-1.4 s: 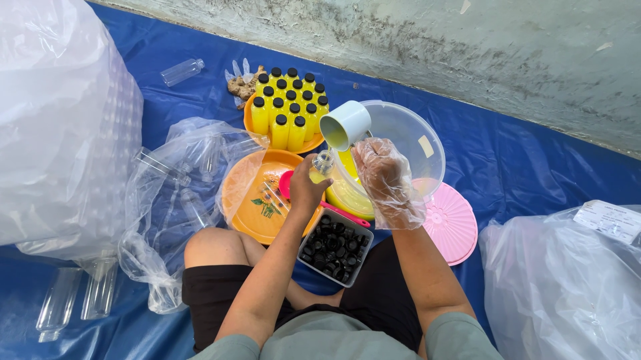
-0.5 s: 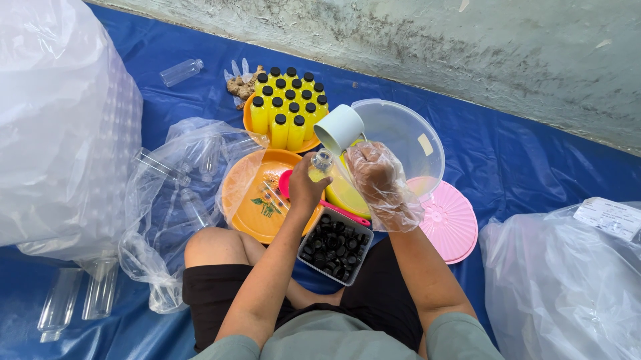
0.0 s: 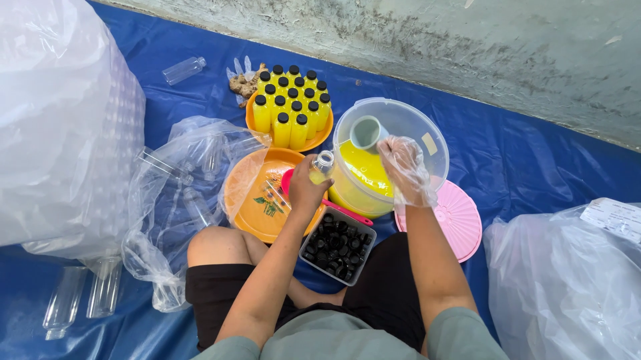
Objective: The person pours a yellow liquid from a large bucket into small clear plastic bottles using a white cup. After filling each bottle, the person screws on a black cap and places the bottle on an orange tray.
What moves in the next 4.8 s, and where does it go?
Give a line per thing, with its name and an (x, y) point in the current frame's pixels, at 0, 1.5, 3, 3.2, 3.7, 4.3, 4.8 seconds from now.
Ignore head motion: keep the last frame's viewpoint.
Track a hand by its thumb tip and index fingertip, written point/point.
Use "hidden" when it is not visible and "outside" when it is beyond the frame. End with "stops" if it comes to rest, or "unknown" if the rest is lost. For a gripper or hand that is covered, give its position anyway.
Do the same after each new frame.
white cup with handle: (368, 134) (367, 147) (358, 151) (356, 153) (357, 148) stops
right hand: (379, 145)/(378, 156) (374, 160)/(381, 171) (369, 166)/(368, 173) stops

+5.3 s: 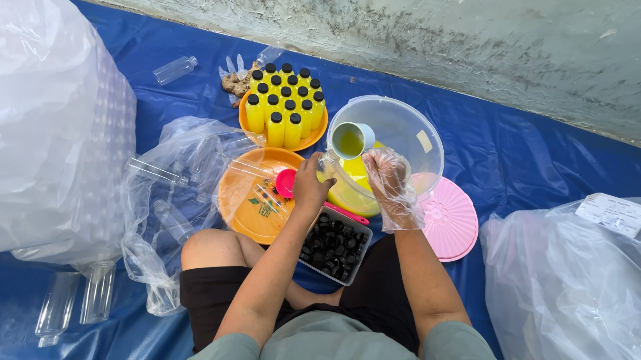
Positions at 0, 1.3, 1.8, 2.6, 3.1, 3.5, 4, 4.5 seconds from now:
white cup with handle: (352, 139) (349, 136) (348, 135) (346, 131) (347, 127) stops
right hand: (363, 154)/(364, 164) (360, 153)/(364, 162) (358, 153)/(363, 159) (357, 152)/(361, 154) stops

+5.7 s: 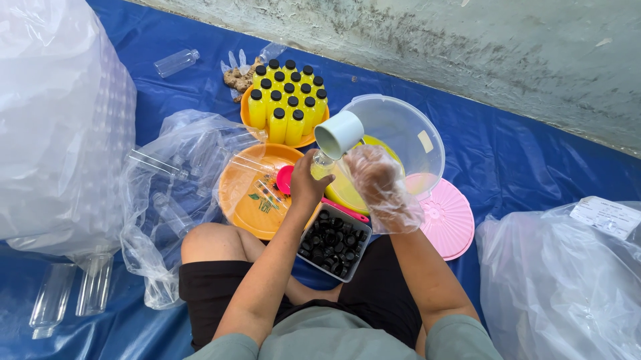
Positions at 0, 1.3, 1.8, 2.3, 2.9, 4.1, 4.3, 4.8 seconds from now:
white cup with handle: (340, 134) (364, 149) (362, 143) (360, 145) (363, 143) (357, 147) stops
right hand: (356, 147)/(361, 153) (368, 161)/(374, 169) (371, 157)/(372, 163) (368, 159)/(369, 164) (372, 159)/(372, 166) (371, 159)/(373, 171) (369, 158)/(371, 171) (366, 161)/(367, 173)

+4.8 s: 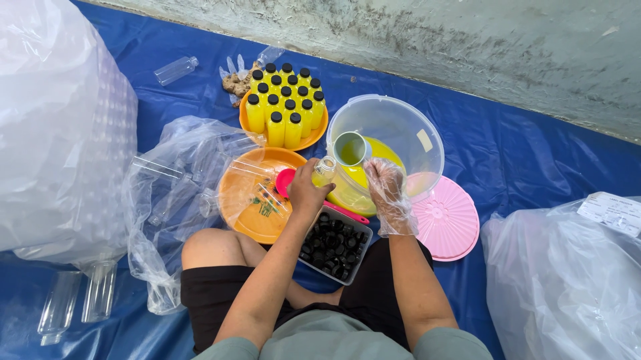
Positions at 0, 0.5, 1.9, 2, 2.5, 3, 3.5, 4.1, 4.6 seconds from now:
white cup with handle: (352, 149) (353, 139) (347, 138) (346, 138) (344, 131) (341, 128) (338, 125) (328, 135) (367, 156)
small clear plastic bottle: (322, 172) (326, 170) (325, 171) (325, 171) (322, 169) (318, 169) (314, 169) (313, 170) (306, 176)
left hand: (334, 188)/(317, 161) (337, 186)/(321, 157) (339, 183)/(320, 156) (338, 184)/(320, 156) (334, 184)/(317, 157) (330, 184)/(312, 157) (326, 184)/(307, 159) (326, 183)/(307, 157) (318, 190)/(299, 165)
right hand: (365, 163)/(367, 175) (364, 155)/(364, 161) (357, 162)/(360, 162) (355, 162)/(359, 162) (353, 157)/(356, 153) (352, 155)/(356, 151) (348, 151)/(352, 147) (339, 160)/(342, 158) (371, 158)/(373, 162)

